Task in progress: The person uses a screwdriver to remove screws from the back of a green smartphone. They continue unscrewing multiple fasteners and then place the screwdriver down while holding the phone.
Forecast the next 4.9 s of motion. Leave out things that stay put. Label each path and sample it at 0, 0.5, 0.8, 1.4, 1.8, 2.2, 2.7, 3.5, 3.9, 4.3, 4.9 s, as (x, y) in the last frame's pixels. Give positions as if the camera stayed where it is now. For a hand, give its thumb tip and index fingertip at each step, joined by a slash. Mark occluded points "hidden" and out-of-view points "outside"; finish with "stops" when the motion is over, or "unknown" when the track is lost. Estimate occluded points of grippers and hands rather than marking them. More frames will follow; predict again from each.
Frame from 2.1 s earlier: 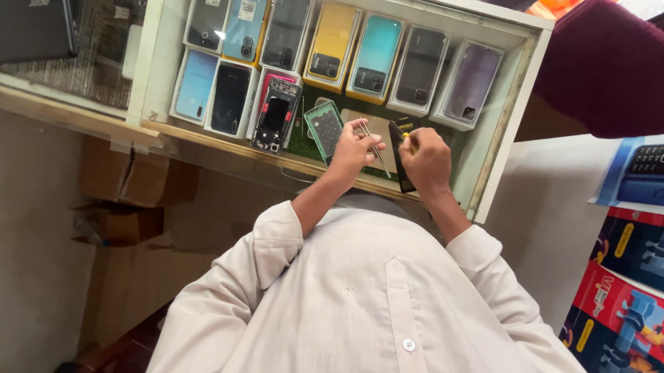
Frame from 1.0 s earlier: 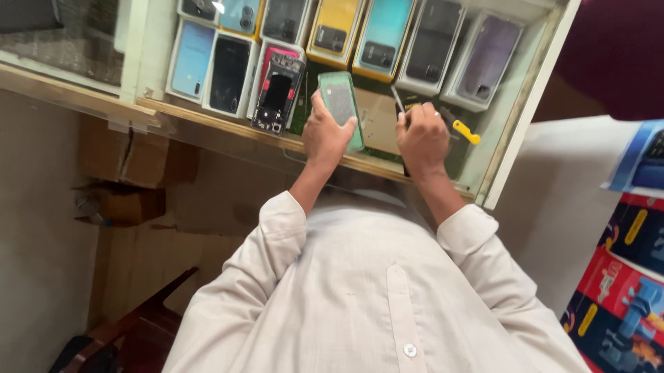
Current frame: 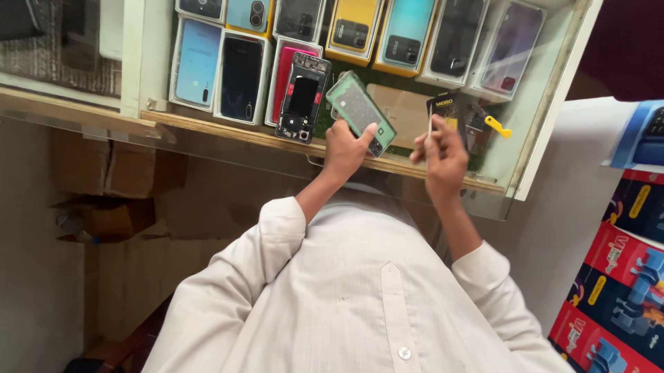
green phone back cover: (361, 113) (362, 110) (357, 106) (352, 102) stops
thin metal tweezers: (430, 126) (400, 163) (395, 161) (391, 157) (390, 157) (393, 156) (397, 153) (394, 155) (397, 152) (396, 154) (401, 150)
left hand: (374, 126)/(365, 127) (374, 121)/(372, 136) (370, 115)/(371, 129) (370, 121)/(368, 124) (371, 120)/(369, 125) (373, 117)/(372, 121) (375, 116)/(374, 119) stops
right hand: (429, 137)/(433, 117) (403, 171)/(395, 155) (397, 167)/(389, 150) (392, 163)/(385, 146) (391, 164)/(382, 144) (392, 159)/(385, 143) (395, 155)/(389, 139) (393, 156)/(386, 139) (394, 153)/(387, 136) stops

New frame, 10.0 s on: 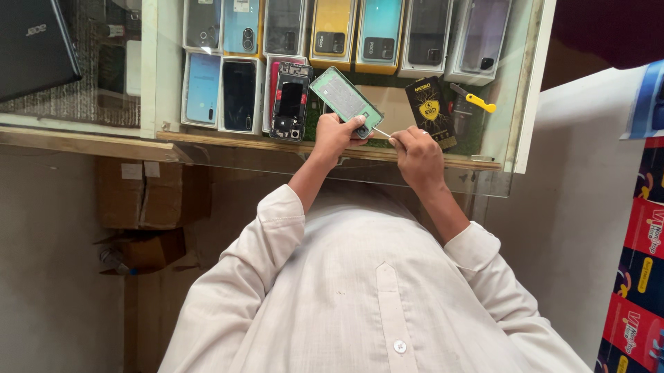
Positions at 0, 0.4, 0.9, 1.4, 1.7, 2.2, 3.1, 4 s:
green phone back cover: (347, 103) (344, 102) (345, 102) (345, 103) (345, 103) (346, 102) (343, 102) (346, 81)

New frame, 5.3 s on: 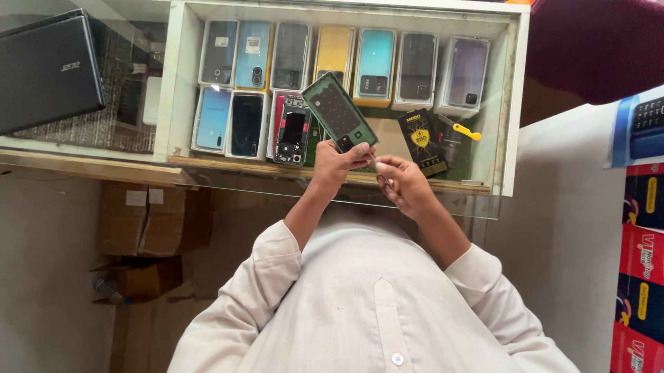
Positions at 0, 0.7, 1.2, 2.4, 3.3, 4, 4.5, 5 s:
green phone back cover: (339, 115) (336, 108) (345, 97) (344, 102) (349, 118) (348, 126) (353, 124) (353, 122)
thin metal tweezers: (382, 171) (382, 157) (383, 146) (399, 145) (432, 137) (404, 151) stops
yellow-handled pry blade: (462, 130) (462, 130) (462, 130) (462, 130) (462, 130) (462, 133) (453, 126) (387, 159)
left hand: (367, 144)/(367, 143) (364, 137)/(366, 135) (366, 122)/(374, 125) (366, 120)/(366, 123) (370, 137)/(369, 145) (368, 148)/(363, 155) (367, 142)/(366, 149) (368, 141)/(367, 147)
right hand: (378, 162)/(372, 163) (378, 156)/(376, 152) (384, 142)/(377, 148) (413, 137)/(404, 131) (417, 146)/(428, 152) (450, 132)/(458, 128) (451, 122)/(455, 127) (380, 155)/(383, 151)

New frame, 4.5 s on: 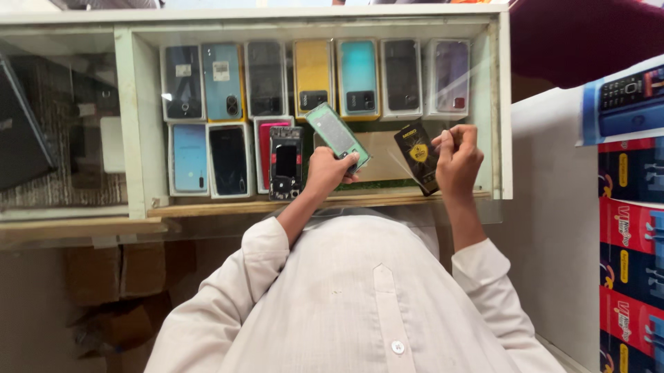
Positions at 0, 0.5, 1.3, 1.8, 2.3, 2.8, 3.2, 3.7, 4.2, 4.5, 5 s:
green phone back cover: (338, 138) (338, 135) (338, 135) (337, 134) (337, 134) (337, 133) (337, 131) (335, 131) (337, 125) (338, 109) (340, 113)
thin metal tweezers: (402, 167) (402, 167) (402, 167) (402, 167) (402, 167) (402, 167) (402, 160) (402, 153) (408, 148) (411, 152) (401, 160)
yellow-handled pry blade: (446, 135) (384, 177) (369, 176) (368, 175) (371, 177) (374, 173) (415, 156) (445, 152) stops
left hand: (356, 155)/(355, 161) (357, 154)/(356, 158) (356, 152)/(355, 157) (357, 152)/(355, 157) (357, 149)/(355, 156) (357, 148)/(354, 154) (356, 148)/(354, 154) (355, 148)/(354, 153) (356, 141)/(358, 140) (364, 130)/(370, 132) (375, 139)/(377, 137)
right hand: (441, 128)/(445, 132) (374, 170)/(377, 165) (364, 171)/(366, 168) (362, 169)/(366, 169) (363, 166)/(368, 165) (364, 162)/(370, 163) (404, 140)/(407, 141) (388, 152)/(393, 150) (400, 150)/(403, 144) (407, 153)/(410, 157) (395, 154)/(393, 144)

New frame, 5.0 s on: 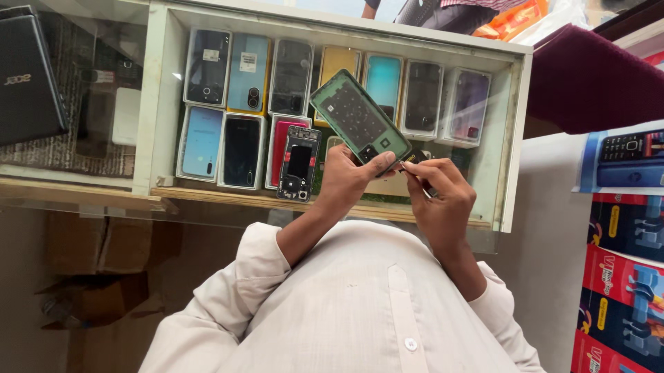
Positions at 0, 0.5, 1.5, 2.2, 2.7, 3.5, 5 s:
green phone back cover: (360, 123) (354, 126) (351, 119) (349, 116) (344, 114) (341, 122) (338, 126)
thin metal tweezers: (416, 178) (411, 172) (398, 158) (399, 166) (393, 149) (395, 164) (380, 168)
left hand: (390, 154)/(392, 152) (392, 162)/(390, 155) (385, 146)/(384, 147) (380, 144)/(371, 144) (382, 140)/(380, 143) (375, 145)/(378, 144) (362, 153)/(363, 164)
right hand: (408, 172)/(408, 162) (402, 169)/(402, 163) (392, 159)/(390, 152) (394, 157)/(390, 158) (394, 153)/(396, 149) (390, 162)/(393, 159) (380, 167)/(374, 169)

